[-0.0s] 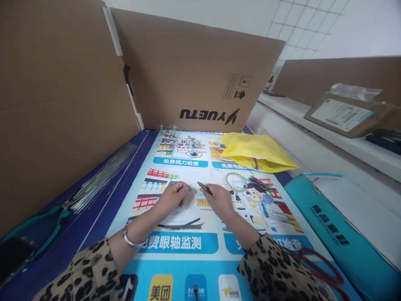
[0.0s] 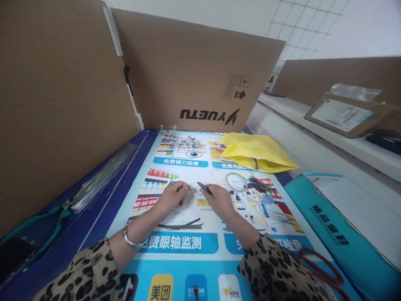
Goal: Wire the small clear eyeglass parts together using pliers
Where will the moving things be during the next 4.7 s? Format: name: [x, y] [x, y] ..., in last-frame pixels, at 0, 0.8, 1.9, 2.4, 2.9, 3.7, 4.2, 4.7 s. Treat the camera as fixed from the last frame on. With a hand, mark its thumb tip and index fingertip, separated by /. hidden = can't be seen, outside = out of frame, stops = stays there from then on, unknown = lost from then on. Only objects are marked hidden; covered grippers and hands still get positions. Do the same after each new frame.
left hand: [188, 188]/[189, 192] [185, 180]/[188, 186] [188, 188]/[190, 193] stops
right hand: [202, 189]/[205, 193] [199, 193]/[199, 186] [205, 190]/[204, 183] [205, 192]/[201, 183] [203, 193]/[201, 185] [199, 198]/[202, 190] stops

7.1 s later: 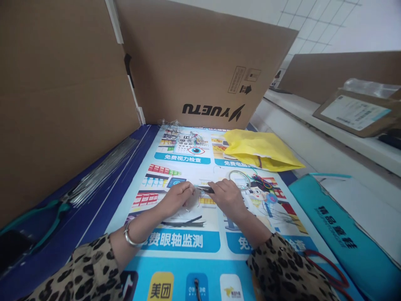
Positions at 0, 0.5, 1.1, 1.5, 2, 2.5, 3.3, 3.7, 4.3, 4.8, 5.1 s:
right hand: [208, 193]/[208, 184] [209, 193]/[209, 184] [207, 194]/[206, 186] [210, 192]/[208, 185] [208, 194]/[210, 188] [206, 195]/[209, 189] [210, 193]/[209, 187] [213, 192]/[210, 189] [210, 194]/[210, 190] [205, 196]/[207, 190] [204, 196]/[207, 193]

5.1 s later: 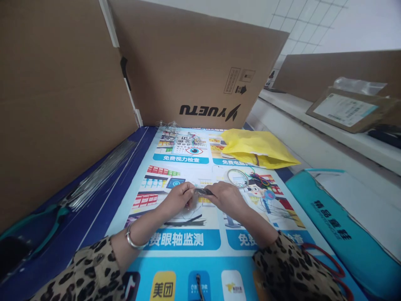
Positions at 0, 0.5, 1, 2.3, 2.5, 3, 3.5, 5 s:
yellow-handled needle-nose pliers: [208, 192] [207, 191] [207, 192] [212, 181] [211, 182] [205, 188] stops
small clear eyeglass parts with wire: [194, 196] [193, 195] [193, 195] [188, 188] [188, 188] [188, 190] [190, 193] [190, 194]
left hand: [196, 189]/[194, 195] [195, 188]/[194, 195] [195, 188]/[194, 195] [187, 179]/[189, 184] [186, 179]/[189, 184] [188, 180]/[189, 187] [187, 185]/[188, 191] [188, 186]/[189, 192]
right hand: [204, 195]/[207, 192] [210, 192]/[208, 187] [211, 193]/[209, 190] [209, 183]/[206, 180] [209, 185]/[207, 185] [206, 190]/[205, 188] [214, 186]/[211, 183] [210, 190]/[210, 187]

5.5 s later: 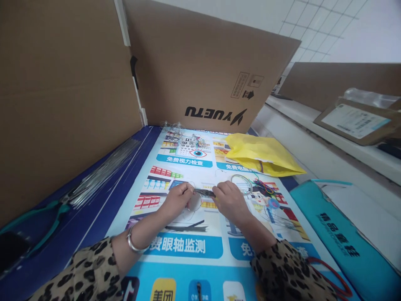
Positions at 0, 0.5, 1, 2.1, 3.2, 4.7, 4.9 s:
small clear eyeglass parts with wire: [194, 198] [194, 197] [193, 197] [199, 198] [203, 205] stops
left hand: [194, 188]/[193, 196] [193, 189]/[193, 194] [193, 185]/[194, 191] [199, 190]/[198, 197] [206, 199]/[200, 201] [204, 198]/[197, 199] [203, 196]/[195, 197]
right hand: [214, 195]/[215, 194] [211, 196]/[213, 195] [204, 193]/[207, 189] [208, 192]/[208, 193] [205, 202]/[205, 196] [203, 197]/[206, 197] [203, 197]/[205, 198]

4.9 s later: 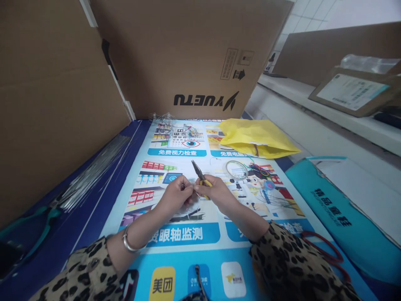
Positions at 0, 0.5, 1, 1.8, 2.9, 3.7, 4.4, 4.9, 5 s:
left hand: [196, 187]/[189, 188] [196, 186]/[189, 188] [196, 189]/[195, 193] [197, 188]/[193, 194] [196, 189]/[191, 194] [194, 185]/[192, 189] [198, 190]/[193, 197] stops
right hand: [195, 187]/[198, 188] [195, 185]/[198, 187] [196, 184]/[199, 185] [195, 182]/[197, 182] [194, 185]/[194, 184] [199, 177]/[197, 179] [197, 186]/[197, 185] stops

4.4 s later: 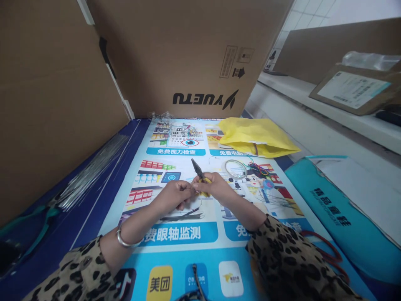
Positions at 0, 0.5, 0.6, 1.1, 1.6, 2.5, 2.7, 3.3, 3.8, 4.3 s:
yellow-handled needle-nose pliers: [202, 176] [202, 175] [203, 175] [206, 177] [206, 183] [206, 186] stops
right hand: [194, 185]/[195, 185] [194, 184]/[195, 184] [194, 184]/[195, 183] [201, 181]/[199, 182] [208, 186]/[207, 182] [212, 186]/[211, 184] [212, 186]/[210, 184] [215, 184]/[211, 184] [210, 187]/[208, 184] [206, 188]/[205, 187]

